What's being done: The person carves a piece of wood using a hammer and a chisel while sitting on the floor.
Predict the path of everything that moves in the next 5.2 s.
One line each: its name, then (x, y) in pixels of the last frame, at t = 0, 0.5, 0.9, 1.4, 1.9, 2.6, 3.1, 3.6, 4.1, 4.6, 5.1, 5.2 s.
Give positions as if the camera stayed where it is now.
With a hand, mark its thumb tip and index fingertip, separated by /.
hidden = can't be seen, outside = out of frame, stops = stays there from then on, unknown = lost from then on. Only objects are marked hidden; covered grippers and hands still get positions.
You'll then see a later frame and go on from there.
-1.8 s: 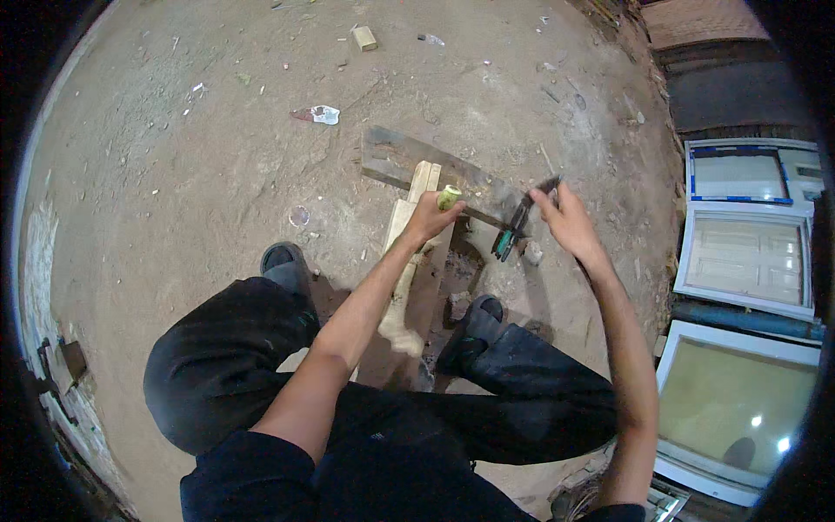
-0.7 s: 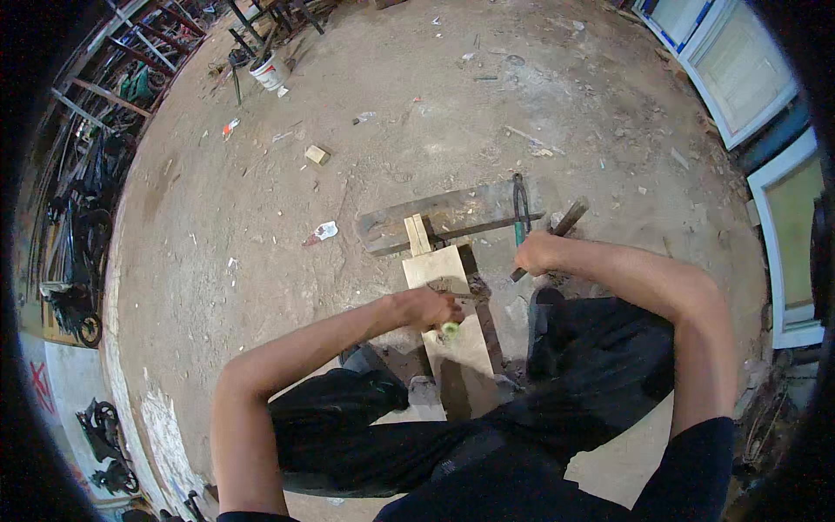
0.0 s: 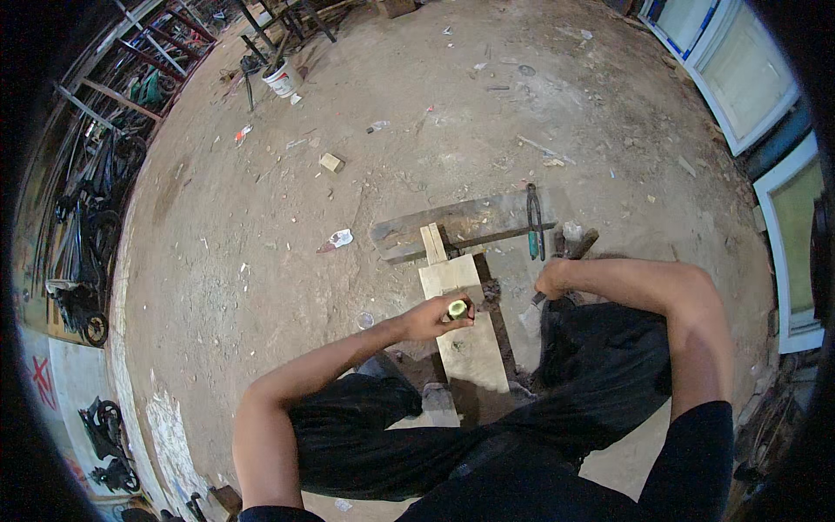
chisel with yellow-green handle: (457, 309) (462, 305) (457, 308) (441, 282) (455, 306) (462, 337) (462, 321) (464, 354) (451, 349) (461, 348) stops
hammer with wooden handle: (566, 262) (554, 266) (563, 265) (565, 268) (565, 269) (566, 269) (568, 268) (569, 269) (570, 271) (564, 267) (517, 269) (499, 274)
left hand: (471, 326)/(471, 315) (471, 325)/(466, 301) (462, 321)/(455, 304) (455, 293)/(449, 276) (468, 314)/(466, 294) (478, 338)/(478, 327) (482, 330)/(484, 310) (476, 368)/(486, 357) (440, 359)/(465, 350) (453, 357)/(474, 349) stops
right hand: (555, 294)/(552, 291) (539, 296)/(532, 296) (548, 294)/(542, 294) (546, 300)/(539, 299) (543, 298)/(536, 297) (547, 299)/(538, 297) (550, 296)/(543, 294) (551, 298)/(546, 295) (552, 300)/(546, 296) (546, 298)/(541, 294) (492, 283)/(503, 272) (476, 293)/(484, 282)

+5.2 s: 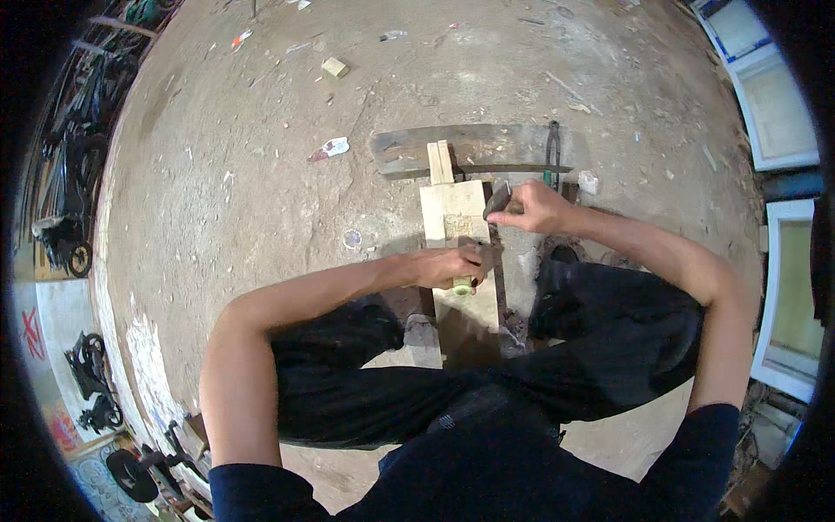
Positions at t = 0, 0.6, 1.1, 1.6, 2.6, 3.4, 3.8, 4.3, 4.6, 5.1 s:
chisel with yellow-green handle: (463, 275) (470, 264) (461, 271) (465, 269) (470, 258) (463, 271) (467, 271) (462, 288) (463, 276) (463, 277)
hammer with wooden handle: (524, 209) (523, 274) (511, 291) (519, 289) (515, 291) (515, 278) (518, 287) (521, 281) (512, 299) (513, 282)
left hand: (457, 283)/(477, 281) (460, 274)/(487, 259) (463, 290)/(484, 267) (474, 280)/(490, 264) (467, 264)/(488, 251) (455, 276)/(479, 264) (472, 275)/(489, 264) (463, 299)/(483, 285) (466, 289)/(486, 274) (460, 286)/(483, 271)
right hand: (496, 224)/(505, 213) (488, 294)/(464, 291) (481, 325)/(458, 328) (485, 314)/(465, 311) (486, 314)/(463, 315) (488, 295)/(458, 298) (495, 321)/(469, 329) (503, 338)/(467, 324) (495, 328)/(465, 338) (482, 316)/(458, 322)

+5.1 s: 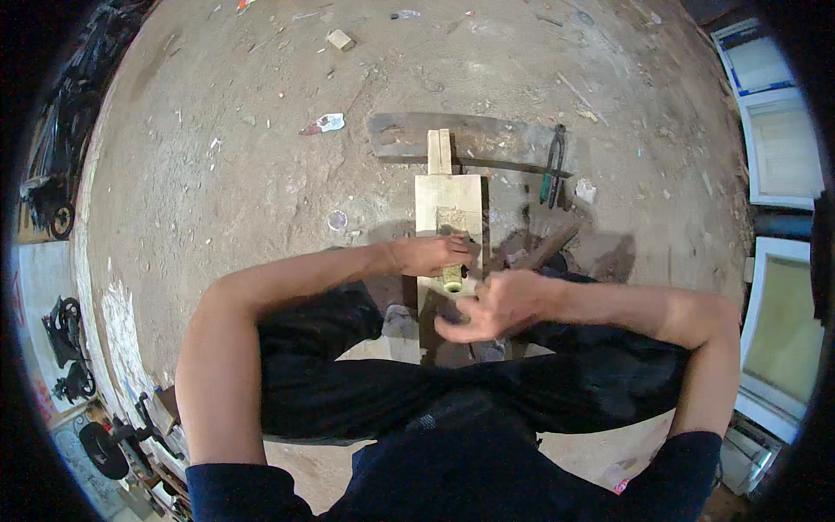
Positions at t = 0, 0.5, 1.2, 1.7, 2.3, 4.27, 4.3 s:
hammer with wooden handle: (506, 286) (505, 313) (512, 284) (517, 301) (530, 279) (544, 241) (543, 241)
right hand: (471, 317)/(446, 321) (477, 346)/(449, 350) (488, 312)/(454, 314) (480, 358)/(461, 332) (497, 316)/(469, 301) (530, 181)/(501, 218) (531, 180)/(502, 216)

